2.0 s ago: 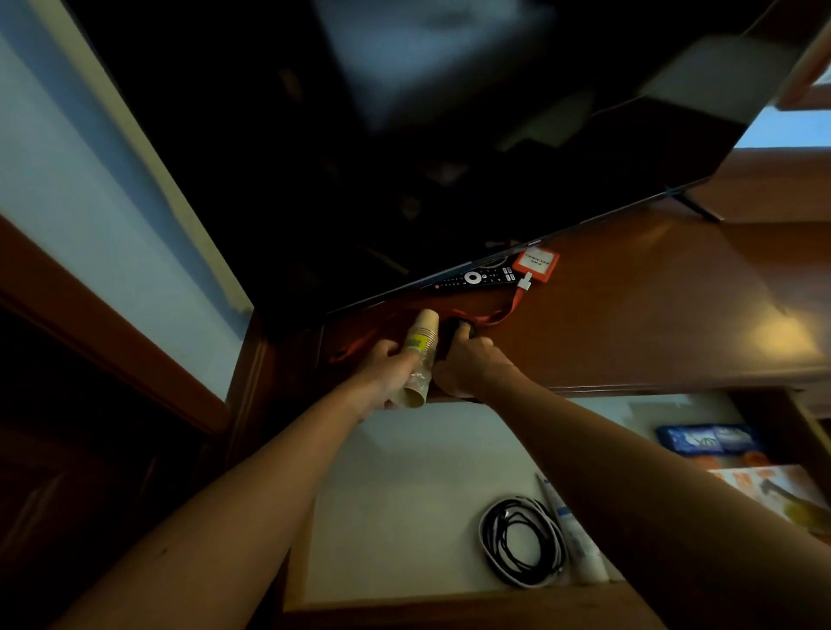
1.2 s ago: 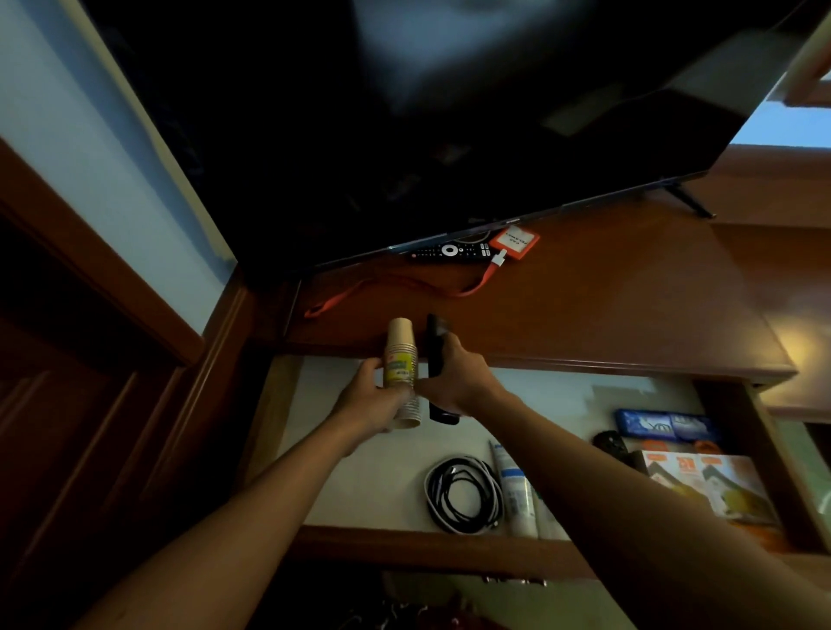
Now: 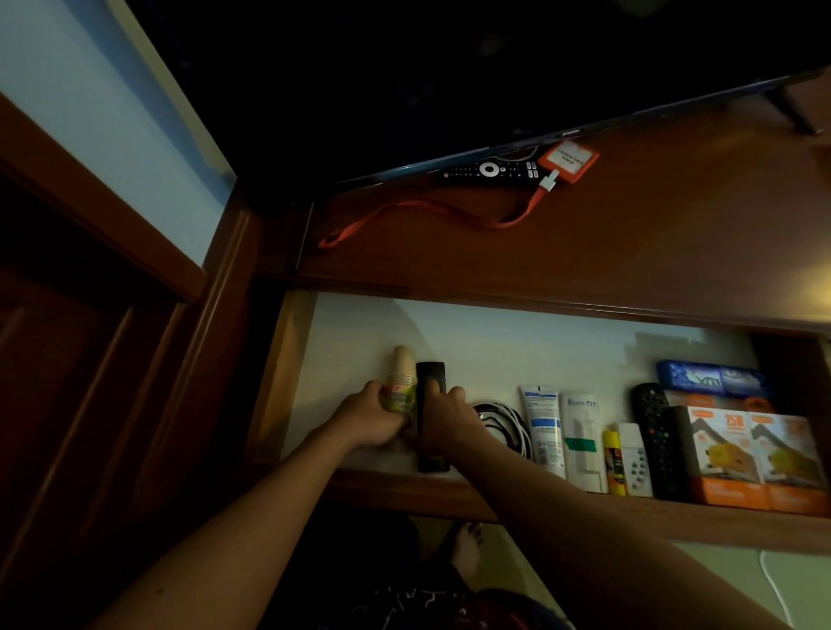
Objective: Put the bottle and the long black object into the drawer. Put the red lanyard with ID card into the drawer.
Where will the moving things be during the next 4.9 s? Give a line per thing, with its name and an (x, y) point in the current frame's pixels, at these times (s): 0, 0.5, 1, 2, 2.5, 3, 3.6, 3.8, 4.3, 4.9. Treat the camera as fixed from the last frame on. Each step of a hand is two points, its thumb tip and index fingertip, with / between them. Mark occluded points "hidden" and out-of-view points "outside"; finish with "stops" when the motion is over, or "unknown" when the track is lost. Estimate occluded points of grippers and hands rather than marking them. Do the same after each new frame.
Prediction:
beige bottle-shaped stack of paper cups: (400, 395) (403, 404) (413, 419) stops
red lanyard with ID card: (569, 160) (569, 160) (569, 160) (569, 160) (569, 160) (569, 157) (587, 201) (598, 205) (604, 264) (601, 270)
left hand: (410, 414)/(390, 389) (404, 394)/(391, 366) (415, 412)/(410, 384) (436, 356)/(426, 326) (515, 251)/(518, 225) (559, 203)/(534, 178) (568, 221)/(549, 193) (602, 221)/(591, 190) (589, 208)/(589, 222) (578, 289)/(572, 308)
right hand: (412, 435)/(433, 390) (431, 402)/(428, 363) (443, 394)/(440, 365) (454, 372)/(454, 335) (543, 266)/(543, 240) (559, 204)/(571, 156) (616, 214)/(604, 185) (621, 207)/(615, 184) (619, 261)/(620, 233) (632, 259)/(614, 252)

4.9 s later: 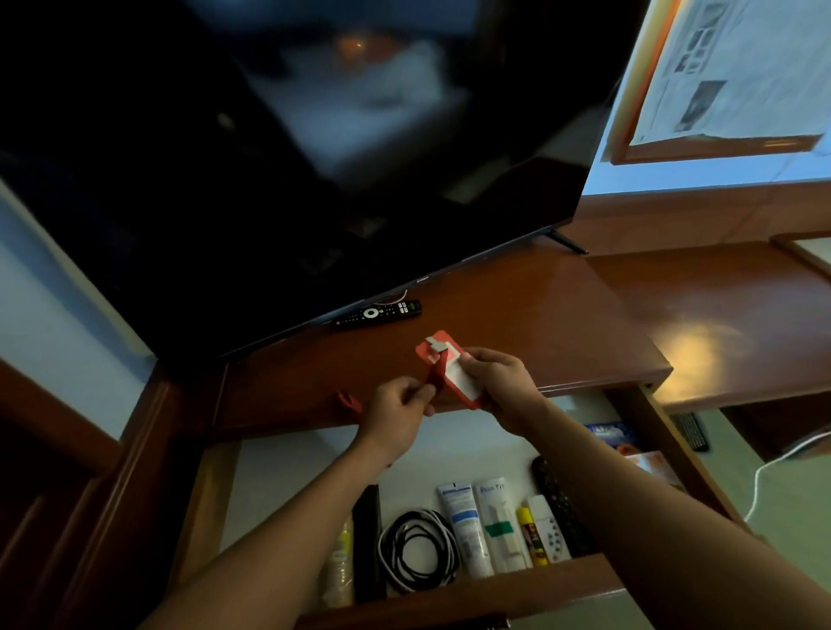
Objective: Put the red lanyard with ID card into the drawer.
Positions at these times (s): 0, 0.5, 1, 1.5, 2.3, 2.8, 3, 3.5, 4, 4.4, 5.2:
red lanyard with ID card: (452, 369) (485, 405) (493, 392) (514, 353) (537, 392) (527, 366) (524, 382) (519, 394) (527, 403) (517, 407) (506, 441)
left hand: (429, 386)/(430, 401) (450, 381)/(447, 391) (480, 355)/(474, 353) (507, 380)/(513, 398) (526, 355)/(530, 368) (528, 391)/(532, 396) (527, 393)/(537, 391) (525, 397)/(516, 380) (522, 385)/(515, 386) (509, 395)/(500, 383) (467, 380)/(455, 363)
right hand: (461, 357)/(454, 354) (482, 378)/(467, 380) (492, 372)/(490, 361) (530, 337)/(522, 336) (539, 369)/(536, 367) (545, 355)/(541, 361) (535, 375)/(531, 378) (530, 390)/(521, 400) (541, 386)/(537, 391) (526, 392)/(530, 391) (516, 426)/(510, 421)

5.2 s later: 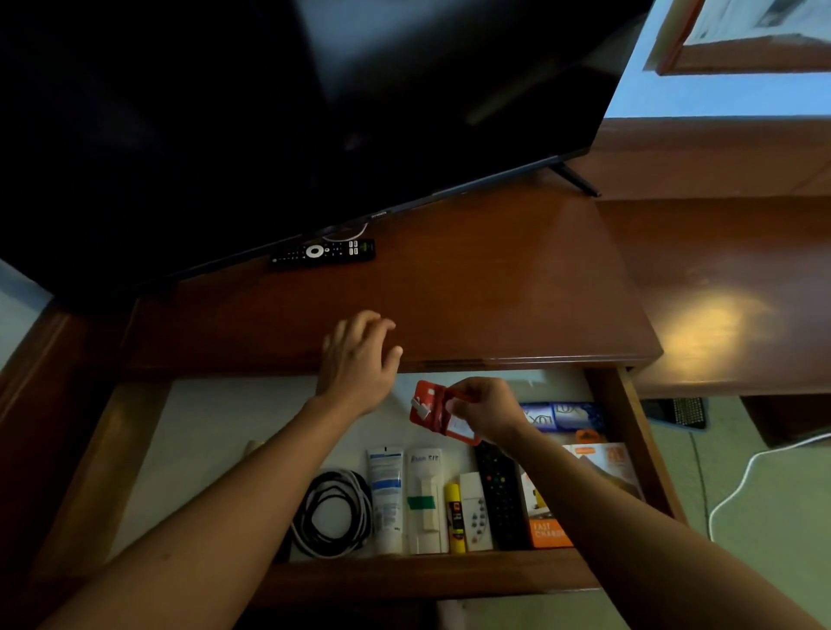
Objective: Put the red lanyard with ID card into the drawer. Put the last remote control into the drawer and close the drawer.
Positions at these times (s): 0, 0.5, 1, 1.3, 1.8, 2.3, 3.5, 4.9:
red lanyard with ID card: (445, 413) (437, 414) (434, 426) (435, 427) (435, 426) (427, 428) stops
black remote with white ring button: (322, 253) (322, 253) (322, 253) (322, 253) (322, 253) (322, 253) (288, 315) (290, 445)
left hand: (397, 345)/(390, 323) (402, 347)/(388, 313) (401, 347)/(387, 311) (401, 347)/(387, 312) (401, 347)/(386, 312) (393, 353)/(386, 319) (261, 335)/(260, 309) (281, 403)/(275, 369)
right hand: (453, 401)/(449, 393) (441, 405)/(433, 399) (434, 415)/(432, 409) (437, 418)/(434, 409) (434, 417)/(435, 402) (413, 367)/(411, 365) (318, 333)/(325, 298) (376, 474)/(366, 424)

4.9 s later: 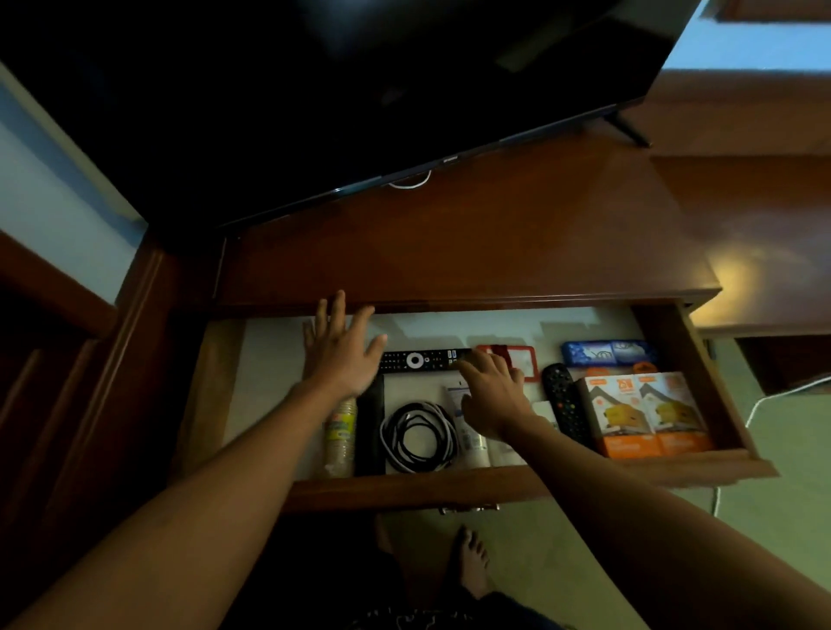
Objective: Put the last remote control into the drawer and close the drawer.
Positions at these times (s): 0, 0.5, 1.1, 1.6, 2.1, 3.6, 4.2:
black remote with white ring button: (423, 360) (467, 408) (467, 408) (467, 408) hidden hidden hidden
wooden drawer: (457, 396) (457, 396) (458, 394) (457, 371) (452, 353) (456, 327) (456, 320)
left hand: (382, 334)/(368, 305) (441, 460)/(429, 424) (429, 498)/(426, 451) (424, 451)/(418, 405) (425, 412)/(421, 293) (427, 322)/(413, 259) (424, 314)/(408, 262)
right hand: (467, 399)/(452, 357) (520, 451)/(511, 416) (532, 502)/(531, 442) (517, 453)/(520, 399) (519, 416)/(518, 297) (496, 329)/(505, 257) (493, 316)/(506, 261)

